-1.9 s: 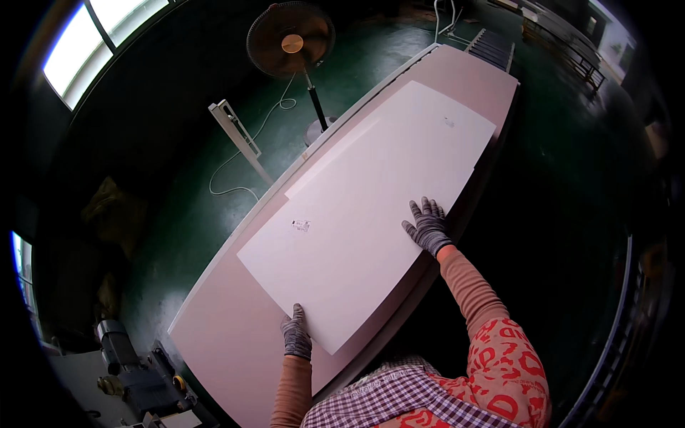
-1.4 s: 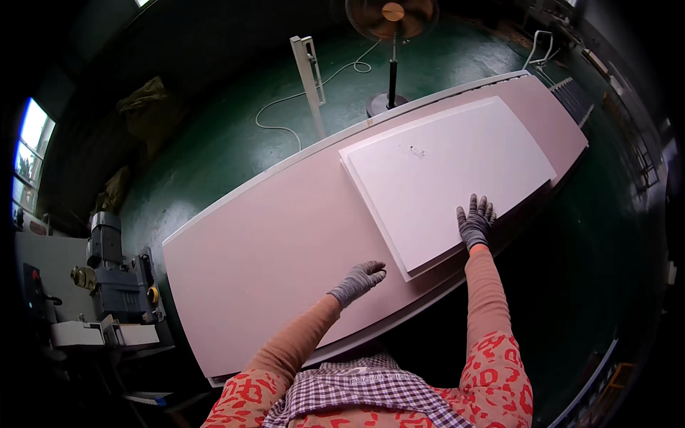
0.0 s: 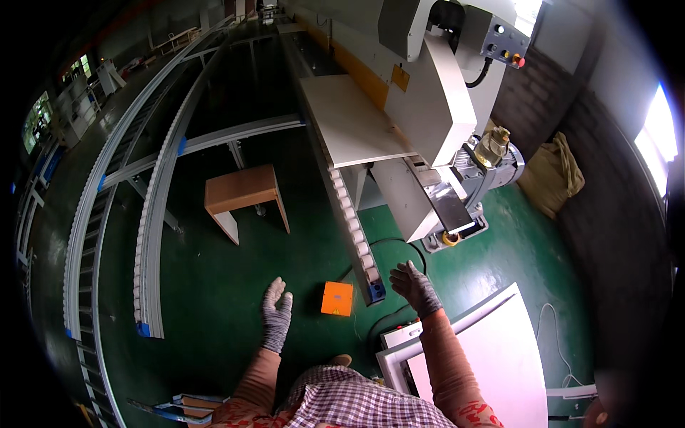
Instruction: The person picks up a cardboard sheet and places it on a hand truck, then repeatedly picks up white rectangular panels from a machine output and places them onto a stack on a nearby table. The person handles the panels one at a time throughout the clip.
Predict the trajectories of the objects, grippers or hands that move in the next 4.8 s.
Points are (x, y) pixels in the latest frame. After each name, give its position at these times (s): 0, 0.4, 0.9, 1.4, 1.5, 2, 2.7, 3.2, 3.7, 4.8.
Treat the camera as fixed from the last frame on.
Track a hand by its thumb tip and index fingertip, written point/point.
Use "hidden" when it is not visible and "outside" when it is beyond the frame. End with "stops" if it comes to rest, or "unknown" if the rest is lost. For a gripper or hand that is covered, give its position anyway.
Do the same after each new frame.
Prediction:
white rectangular panel: (349, 118) (349, 118) (385, 167) (415, 208) (422, 218) (465, 312) outside outside outside outside
left hand: (289, 294)/(280, 279) (288, 287)/(277, 270) (295, 279)/(286, 262) (334, 203)/(324, 184) (342, 186)/(330, 168) (351, 176)/(342, 187) (474, 349)/(462, 353) (494, 410)/(485, 404) outside/(496, 424) outside
right hand: (412, 263)/(397, 267) (409, 243)/(395, 248) (409, 238)/(393, 237) (424, 294)/(414, 294) (430, 311)/(419, 311) (461, 386)/(448, 388) outside outside outside outside

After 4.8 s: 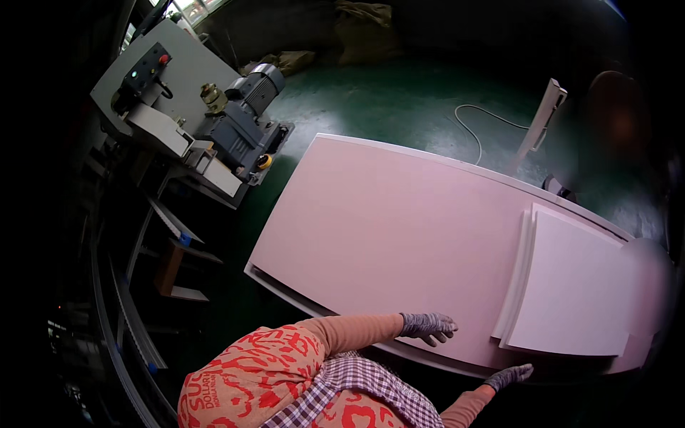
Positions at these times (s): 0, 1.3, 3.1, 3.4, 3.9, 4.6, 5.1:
white rectangular panel: (108, 165) (108, 165) (164, 195) (157, 202) (218, 203) (349, 269) (530, 294)
left hand: (454, 323)/(454, 327) (100, 288)/(98, 266) (111, 260)/(108, 254) (144, 230)/(140, 227) (179, 203)/(175, 205) (267, 222)/(266, 236) (386, 260)/(381, 255)
right hand: (530, 364)/(533, 366) (255, 242)/(255, 238) (208, 207)/(209, 212) (224, 222)/(227, 225) (269, 247)/(278, 255) (493, 324)/(506, 334) (543, 318)/(559, 319)

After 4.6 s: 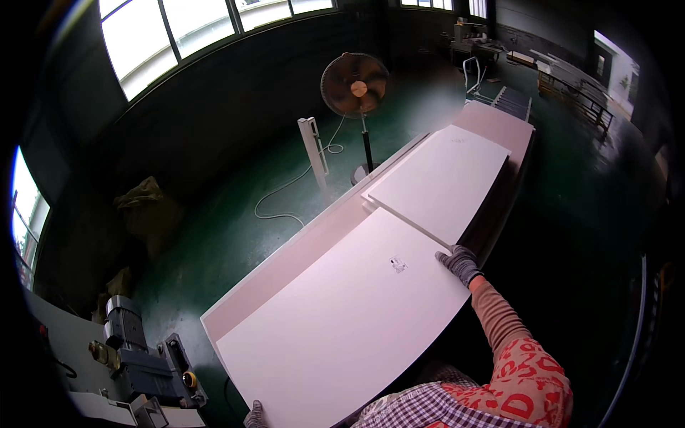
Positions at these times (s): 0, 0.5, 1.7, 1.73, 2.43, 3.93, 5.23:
white rectangular panel: (342, 321) (405, 237) (442, 178) stops
left hand: (253, 400)/(265, 411) (345, 321)/(338, 326) (368, 401)/(369, 396) (351, 411)/(353, 408) outside outside outside
right hand: (437, 255)/(451, 249) (453, 218)/(460, 206) (437, 266)/(443, 251) (426, 281)/(432, 268) outside outside (313, 378)/(317, 376)

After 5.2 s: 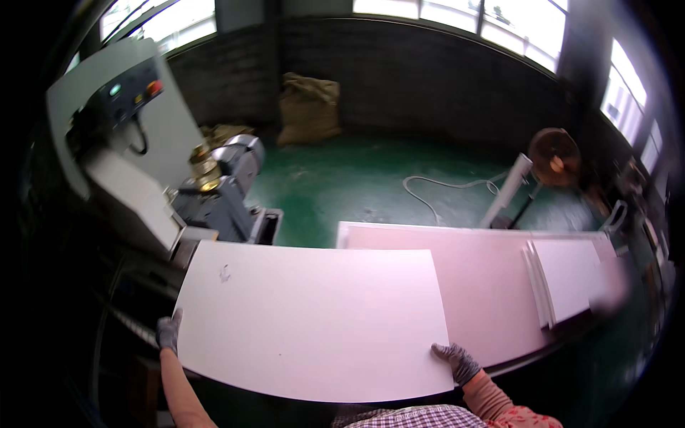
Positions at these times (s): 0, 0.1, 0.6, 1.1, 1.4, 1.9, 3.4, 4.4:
white rectangular panel: (310, 321) (341, 325) (506, 303) (560, 284) (581, 279) (580, 275) hidden hidden
left hand: (182, 309)/(180, 326) (196, 311)/(192, 328) (377, 317)/(371, 333) (497, 307)/(483, 312) (529, 307)/(523, 314) (523, 342)/(514, 345) outside outside
right hand: (437, 344)/(430, 345) (465, 341)/(457, 340) (559, 313)/(566, 318) (565, 307)/(574, 303) (568, 304)/(576, 299) (570, 301)/(577, 295) (359, 374)/(352, 372) (227, 310)/(228, 319)

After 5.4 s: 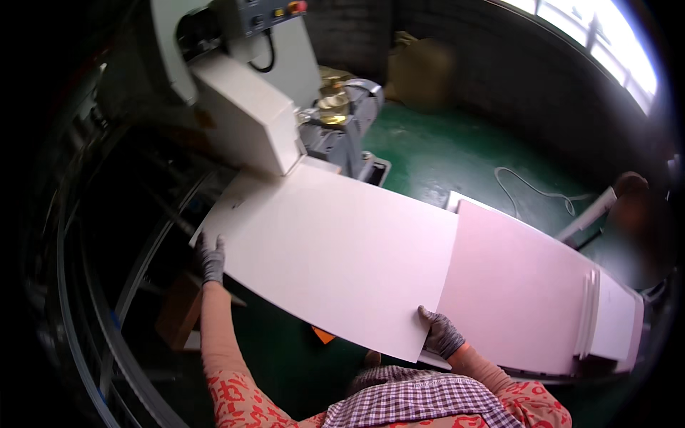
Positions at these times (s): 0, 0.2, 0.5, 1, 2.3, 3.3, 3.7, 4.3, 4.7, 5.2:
white rectangular panel: (332, 257) (399, 268) (516, 310) (607, 329) (609, 320) hidden hidden hidden hidden hidden
left hand: (217, 240)/(201, 231) (226, 229)/(224, 232) (298, 241)/(297, 248) (460, 280)/(450, 289) (559, 351)/(553, 345) (344, 380)/(344, 381) (356, 392)/(358, 396) (358, 402)/(360, 404) (353, 412)/(355, 416) (333, 404)/(337, 404)
right hand: (420, 306)/(409, 312) (458, 320)/(447, 325) (515, 345)/(510, 346) (589, 346)/(589, 352) (602, 341)/(608, 338) (449, 317)/(450, 318) (456, 329)/(463, 331) (451, 350)/(457, 350) (443, 357)/(441, 354) (443, 357)/(440, 353)

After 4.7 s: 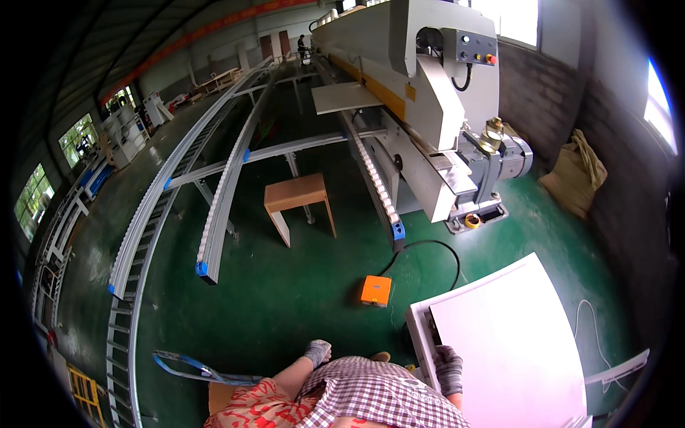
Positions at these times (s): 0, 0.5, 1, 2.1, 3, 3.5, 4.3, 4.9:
wide white panel: (345, 97) (345, 97) (345, 97) (363, 127) (390, 151) (427, 195) (532, 371) hidden
left hand: (333, 343)/(330, 346) (324, 333)/(326, 336) (335, 280)/(332, 278) (351, 186)/(339, 174) (362, 218)/(358, 204) (357, 174)/(348, 164) (445, 240)/(433, 240) (507, 360)/(502, 356)
right hand: (437, 354)/(438, 351) (438, 352)/(439, 348) (438, 333)/(439, 331) (440, 317)/(442, 316) (416, 246)/(423, 247) (436, 298)/(438, 299) outside unknown

